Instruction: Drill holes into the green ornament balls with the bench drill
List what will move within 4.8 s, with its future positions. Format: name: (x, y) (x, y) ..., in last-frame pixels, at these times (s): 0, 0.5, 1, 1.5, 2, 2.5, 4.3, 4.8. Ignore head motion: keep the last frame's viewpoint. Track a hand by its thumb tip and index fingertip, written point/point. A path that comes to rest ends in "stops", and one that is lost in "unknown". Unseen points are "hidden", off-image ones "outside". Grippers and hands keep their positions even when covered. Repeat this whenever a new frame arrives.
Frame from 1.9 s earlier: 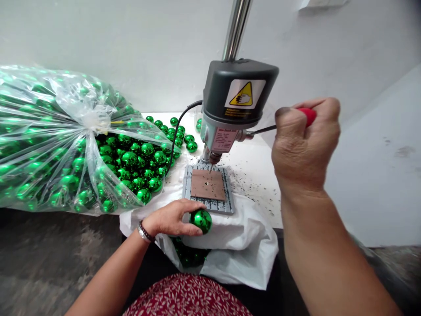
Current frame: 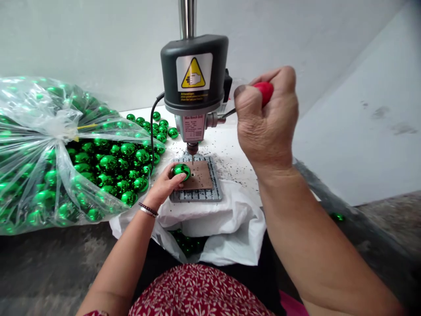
drill feed lever with red knob: (262, 93) (260, 70) (261, 68) (264, 104) (259, 126) (253, 141) (265, 74) (265, 74)
shiny green ornament ball: (181, 173) (186, 169) (194, 170) (194, 170) (194, 171) (194, 171) hidden hidden
left hand: (186, 173)/(182, 165) (191, 171)/(187, 163) (200, 178)/(194, 161) stops
right hand: (237, 89)/(250, 93) (240, 65)/(252, 77) (239, 62)/(255, 70) (245, 98)/(253, 103) (243, 122)/(247, 122) (237, 135)/(242, 136) (237, 68)/(247, 83) (240, 74)/(248, 79)

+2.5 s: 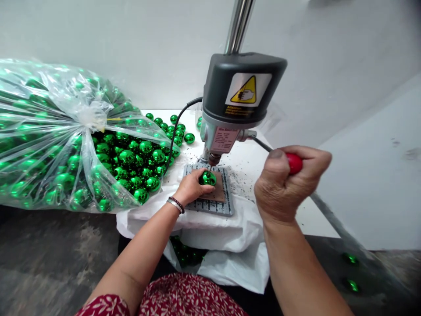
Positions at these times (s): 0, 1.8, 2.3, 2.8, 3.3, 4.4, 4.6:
drill feed lever with red knob: (292, 163) (319, 99) (317, 98) (315, 94) (317, 94) (308, 140) (303, 148)
shiny green ornament ball: hidden hidden (189, 163) (199, 174) (207, 179) stops
right hand: (273, 155)/(278, 156) (290, 87)/(292, 103) (288, 94)/(294, 100) (291, 89)/(295, 97) (292, 86)/(299, 95) (289, 135)/(292, 139) (284, 139)/(289, 143)

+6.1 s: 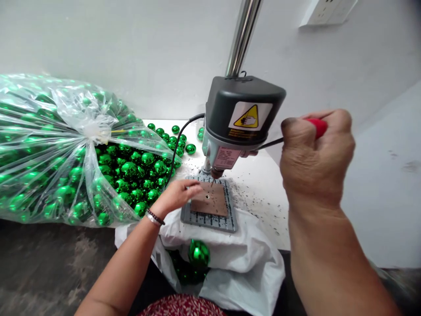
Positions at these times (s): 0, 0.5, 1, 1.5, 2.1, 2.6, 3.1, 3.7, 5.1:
drill feed lever with red knob: (315, 127) (320, 133) (317, 133) (308, 131) (312, 130) (314, 135) (307, 166) (292, 188) (314, 131)
shiny green ornament ball: (191, 149) (192, 160) (192, 172) (193, 184) (202, 188) (207, 192) (207, 192) (210, 192) hidden
right hand: (287, 121)/(293, 126) (289, 123)/(292, 134) (291, 120)/(291, 131) (284, 121)/(295, 129) (284, 123)/(296, 126) (290, 128)/(300, 131) (288, 161)/(291, 160) (275, 176)/(277, 178) (289, 121)/(289, 130)

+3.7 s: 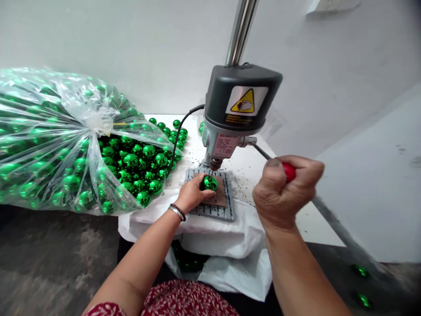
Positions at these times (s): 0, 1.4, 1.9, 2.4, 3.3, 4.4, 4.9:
drill feed lever with red knob: (287, 172) (311, 115) (313, 117) (309, 116) (310, 114) (307, 136) (300, 156)
shiny green ornament ball: hidden hidden hidden hidden (201, 181) (209, 183) (209, 183)
right hand: (271, 162)/(274, 164) (286, 105)/(287, 116) (286, 107)/(288, 116) (281, 110)/(289, 114) (288, 109)/(293, 113) (284, 130)/(292, 131) (280, 150)/(287, 153)

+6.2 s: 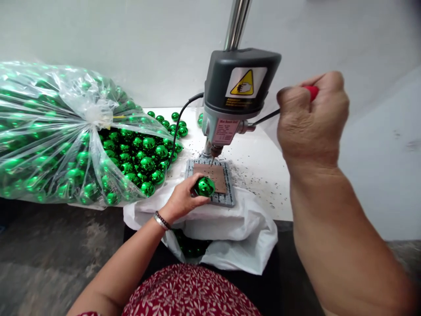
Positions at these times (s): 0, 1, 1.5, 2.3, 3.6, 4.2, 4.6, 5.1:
drill feed lever with red knob: (309, 93) (310, 97) (310, 96) (310, 95) (308, 110) (295, 139) (276, 161) (309, 88)
shiny green ornament ball: hidden hidden (188, 176) (201, 170) (210, 171) (210, 172) (209, 173) (205, 185)
left hand: (208, 199)/(207, 181) (150, 168)/(147, 157) (195, 183)/(190, 166) (208, 171)/(203, 165) (216, 179)/(210, 164) (216, 179)/(211, 164) (216, 179)/(211, 165) (211, 192)/(209, 180)
right hand: (290, 89)/(290, 96) (285, 95)/(288, 98) (284, 94)/(297, 95) (288, 89)/(303, 94) (290, 104)/(295, 110) (283, 134)/(279, 137) (266, 155)/(267, 155) (296, 79)/(294, 90)

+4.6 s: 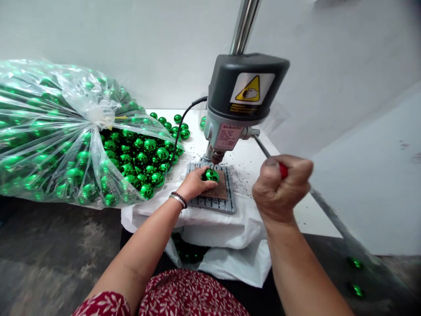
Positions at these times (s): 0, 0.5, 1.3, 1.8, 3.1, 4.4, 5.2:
drill feed lever with red knob: (281, 170) (319, 96) (320, 98) (321, 98) (318, 97) (303, 149) (281, 174)
shiny green ornament ball: (210, 177) (205, 190) hidden hidden hidden hidden hidden
shiny green ornament ball: hidden hidden hidden (193, 184) (205, 175) (211, 177) (211, 178)
left hand: (217, 185)/(213, 169) (212, 198)/(210, 185) (160, 180)/(159, 170) (199, 190)/(194, 177) (210, 179)/(207, 168) (216, 185)/(214, 176) (217, 186)/(215, 176)
right hand: (270, 163)/(272, 163) (305, 86)/(303, 98) (302, 93)/(310, 99) (300, 92)/(308, 98) (293, 91)/(312, 96) (285, 141)/(287, 144) (268, 160)/(272, 162)

